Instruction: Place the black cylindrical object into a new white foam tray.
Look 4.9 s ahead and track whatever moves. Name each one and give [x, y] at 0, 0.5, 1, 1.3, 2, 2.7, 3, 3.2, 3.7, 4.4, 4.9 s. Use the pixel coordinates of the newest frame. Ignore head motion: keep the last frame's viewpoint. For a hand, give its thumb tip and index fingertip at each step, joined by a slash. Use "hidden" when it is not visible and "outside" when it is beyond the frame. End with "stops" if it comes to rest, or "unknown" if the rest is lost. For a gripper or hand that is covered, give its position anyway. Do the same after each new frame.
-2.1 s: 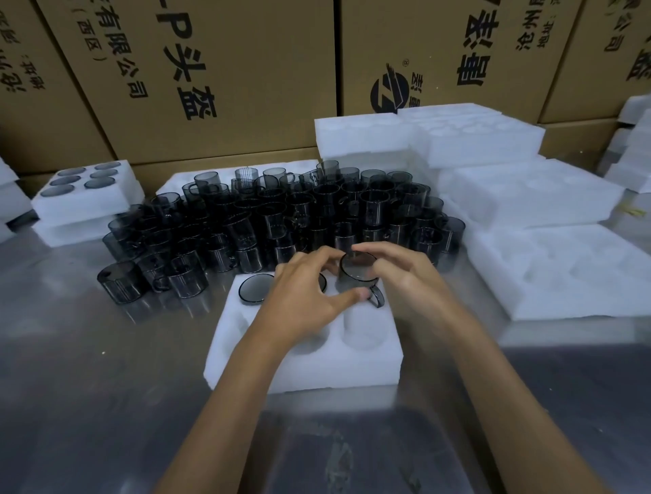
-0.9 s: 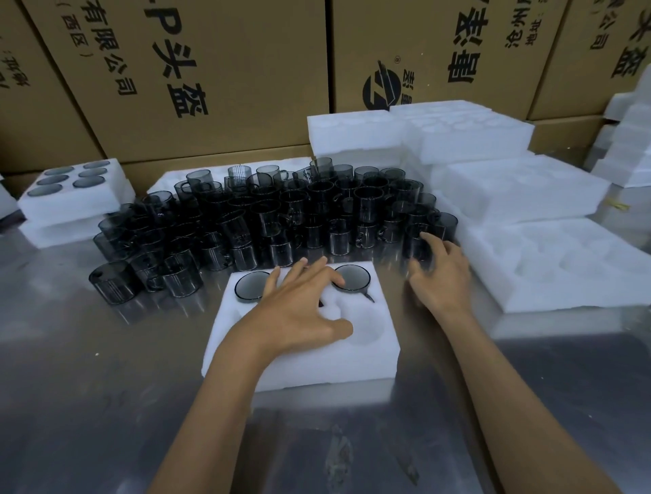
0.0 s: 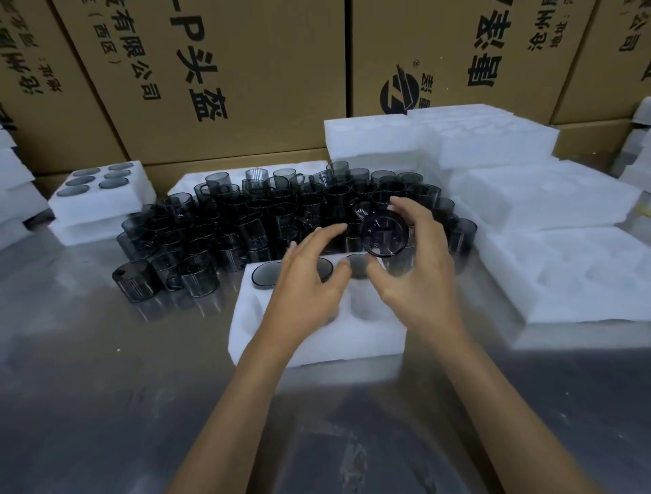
smoky black glass mug: [384, 233] [363, 274] [370, 291] [369, 299] [369, 305] stops
smoky black glass mug: [252, 230] [252, 230] [252, 230] [252, 230] [252, 230] [253, 235] [265, 226] [310, 228] [319, 274] [313, 304] [314, 312]
left hand: [344, 258]/[348, 225] [332, 255]/[346, 244] [351, 269]/[358, 271] [352, 278]/[354, 269] [354, 288]/[349, 258] [253, 237]/[253, 234] [266, 244]/[266, 235] [303, 256]/[308, 246] [284, 261]/[294, 227] [298, 283]/[307, 274] [300, 291]/[306, 285]
right hand: [368, 259]/[391, 200] [342, 294]/[365, 257] [353, 310]/[378, 280] [358, 293]/[370, 285] [378, 292]/[372, 261] [398, 268]/[391, 266] [392, 264]/[387, 250] [344, 272]/[348, 220] [313, 301]/[319, 253] [309, 315]/[309, 284] [311, 316]/[313, 283]

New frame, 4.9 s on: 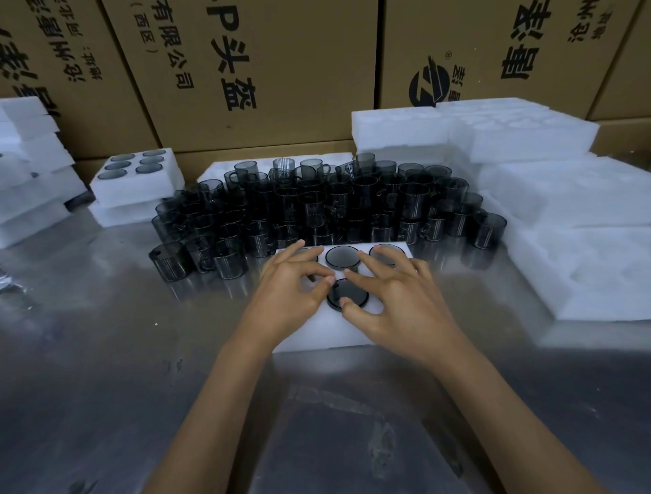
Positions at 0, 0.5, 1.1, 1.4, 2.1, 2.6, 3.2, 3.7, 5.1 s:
smoky black glass mug: hidden [334, 200] [330, 198] [313, 197] [325, 239] [338, 251] [296, 286] [293, 292] [294, 295]
left hand: [331, 276]/[337, 271] [328, 271]/[335, 271] [292, 246]/[305, 246] [289, 240]/[279, 214] [339, 263]/[305, 229] [291, 250]/[302, 229] [280, 260]/[278, 266] [281, 262]/[278, 270] [289, 277]/[271, 264]
right hand: [344, 299]/[343, 269] [353, 266]/[347, 245] [334, 213]/[328, 208] [337, 197]/[337, 193] [318, 265]/[327, 215] [322, 273]/[334, 224] [280, 305]/[290, 253] [278, 310]/[300, 258] [284, 338]/[281, 292]

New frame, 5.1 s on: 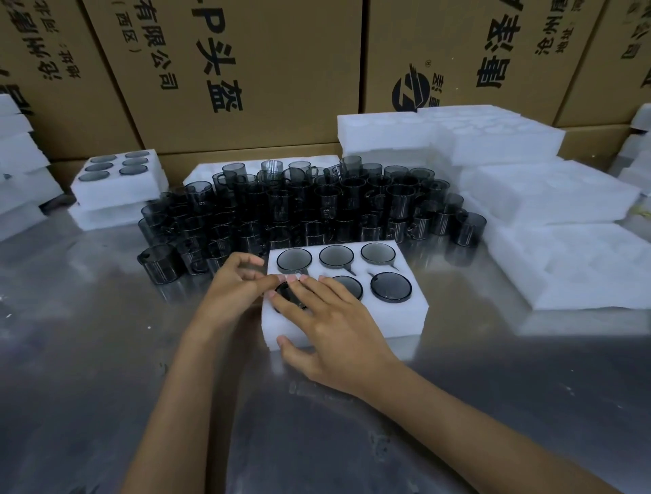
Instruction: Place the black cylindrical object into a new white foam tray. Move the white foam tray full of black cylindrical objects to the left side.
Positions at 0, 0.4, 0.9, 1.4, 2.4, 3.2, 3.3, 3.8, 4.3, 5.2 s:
white foam tray: [344, 293] [344, 293] [342, 295] [354, 260] [200, 106] [122, 147] stops
smoky black glass mug: [377, 254] [377, 254] [377, 254] [400, 223] [203, 55] [119, 127] stops
smoky black glass mug: [391, 287] [391, 287] [391, 287] [403, 274] [237, 69] [148, 127] stops
smoky black glass mug: [347, 287] [347, 287] [347, 287] [355, 274] [208, 98] [138, 133] stops
smoky black glass mug: [290, 293] [289, 292] [293, 295] [303, 274] [175, 133] [124, 141] stops
white foam tray: [576, 264] [576, 264] [576, 264] [576, 264] [576, 264] [576, 264] [576, 264] [576, 264] [576, 264] [407, 314]
left hand: [285, 276]/[266, 264] [286, 275]/[278, 272] [282, 271]/[286, 299] [323, 257]/[307, 238] [179, 123]/[189, 128] [128, 134]/[106, 166] [130, 141]/[97, 165] [245, 180]/[221, 164] [359, 257]/[362, 229] [338, 260]/[342, 246]
right hand: [283, 335]/[279, 291] [282, 336]/[276, 293] [416, 264]/[419, 272] [406, 254]/[407, 233] [383, 230]/[348, 257] [363, 232]/[341, 268] [362, 232]/[339, 267] [365, 242]/[347, 266] [486, 241]/[495, 226] [311, 282]/[317, 293]

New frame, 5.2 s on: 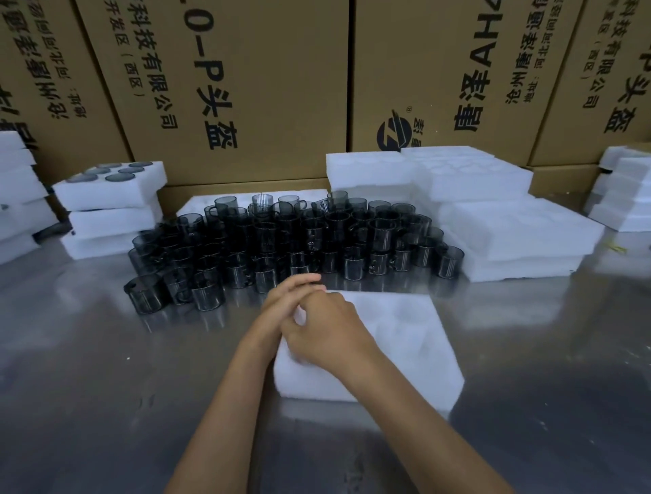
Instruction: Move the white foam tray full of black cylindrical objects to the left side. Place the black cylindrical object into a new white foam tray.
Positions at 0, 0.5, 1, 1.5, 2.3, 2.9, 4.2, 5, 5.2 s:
white foam tray: [371, 346] [350, 321] [354, 314] [355, 320] stops
smoky black glass mug: [384, 235] [384, 236] [372, 236] [332, 261] [309, 279] [308, 285] stops
left hand: [319, 291]/[324, 278] [295, 286]/[292, 273] [298, 276]/[294, 270] [313, 265]/[314, 239] [295, 272]/[296, 268] [296, 275]/[299, 272] [296, 289]/[294, 272] [296, 284]/[293, 273] [297, 279]/[295, 262]
right hand: [289, 314]/[295, 324] [378, 248]/[383, 226] [369, 246]/[376, 244] [332, 281]/[337, 256] [310, 293]/[319, 256] [312, 295]/[322, 258] [312, 300]/[323, 276] [359, 260]/[352, 256] [355, 265]/[354, 254]

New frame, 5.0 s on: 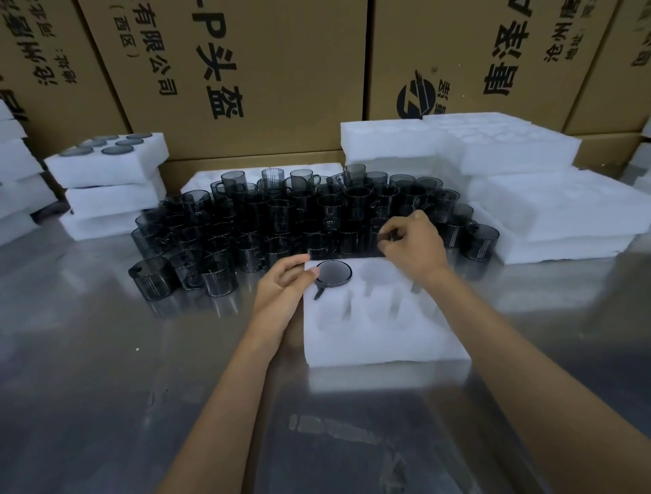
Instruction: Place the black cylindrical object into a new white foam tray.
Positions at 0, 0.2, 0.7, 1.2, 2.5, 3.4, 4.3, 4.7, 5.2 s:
smoky black glass mug: [382, 237] [381, 230] [392, 251] [396, 246] [382, 271] stops
smoky black glass mug: hidden hidden hidden hidden [415, 206] [415, 206] [404, 213] [427, 245] [432, 252]
left hand: [317, 268]/[313, 256] [318, 263]/[316, 244] [371, 267]/[364, 256] [385, 274]/[385, 273] [365, 277]/[361, 245] [360, 267]/[363, 259] [360, 265]/[361, 240] [404, 264]/[415, 204] [416, 268]/[424, 219]
right hand: [384, 241]/[377, 236] [384, 247]/[384, 235] [395, 275]/[404, 249] [387, 269]/[398, 222] [395, 275]/[393, 246] [390, 249]/[396, 213] [408, 233]/[410, 224] [425, 269]/[454, 210] [431, 274]/[443, 227]

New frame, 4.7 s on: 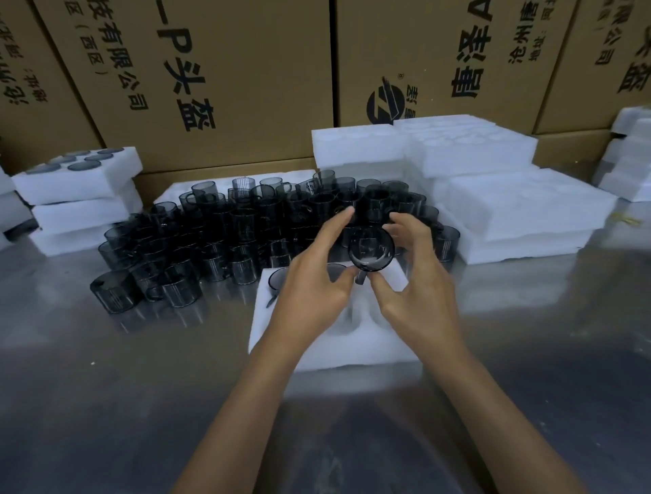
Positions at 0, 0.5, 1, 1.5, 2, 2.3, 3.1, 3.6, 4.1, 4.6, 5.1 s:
smoky black glass mug: [370, 250] [383, 256] [381, 266] [379, 273] stops
smoky black glass mug: [446, 243] [446, 243] [446, 243] [446, 243] [445, 242] [440, 260] [429, 244] [393, 250] [390, 262] [402, 296] [396, 304]
left hand: [351, 269]/[356, 210] [368, 272]/[374, 224] [361, 264]/[367, 232] [359, 276]/[365, 252] [358, 275]/[366, 252] [358, 276]/[365, 253] [355, 268]/[360, 239] [363, 263]/[373, 231] [401, 290]/[373, 212] [387, 300]/[400, 283] [391, 308]/[393, 271]
right hand: [371, 273]/[390, 215] [382, 277]/[392, 231] [384, 281]/[392, 246] [407, 270]/[389, 259] [426, 276]/[442, 232] [427, 266]/[436, 253] [409, 259]/[437, 228] [374, 270]/[402, 228] [388, 241]/[388, 250] [418, 265]/[424, 288] [400, 278]/[411, 284]

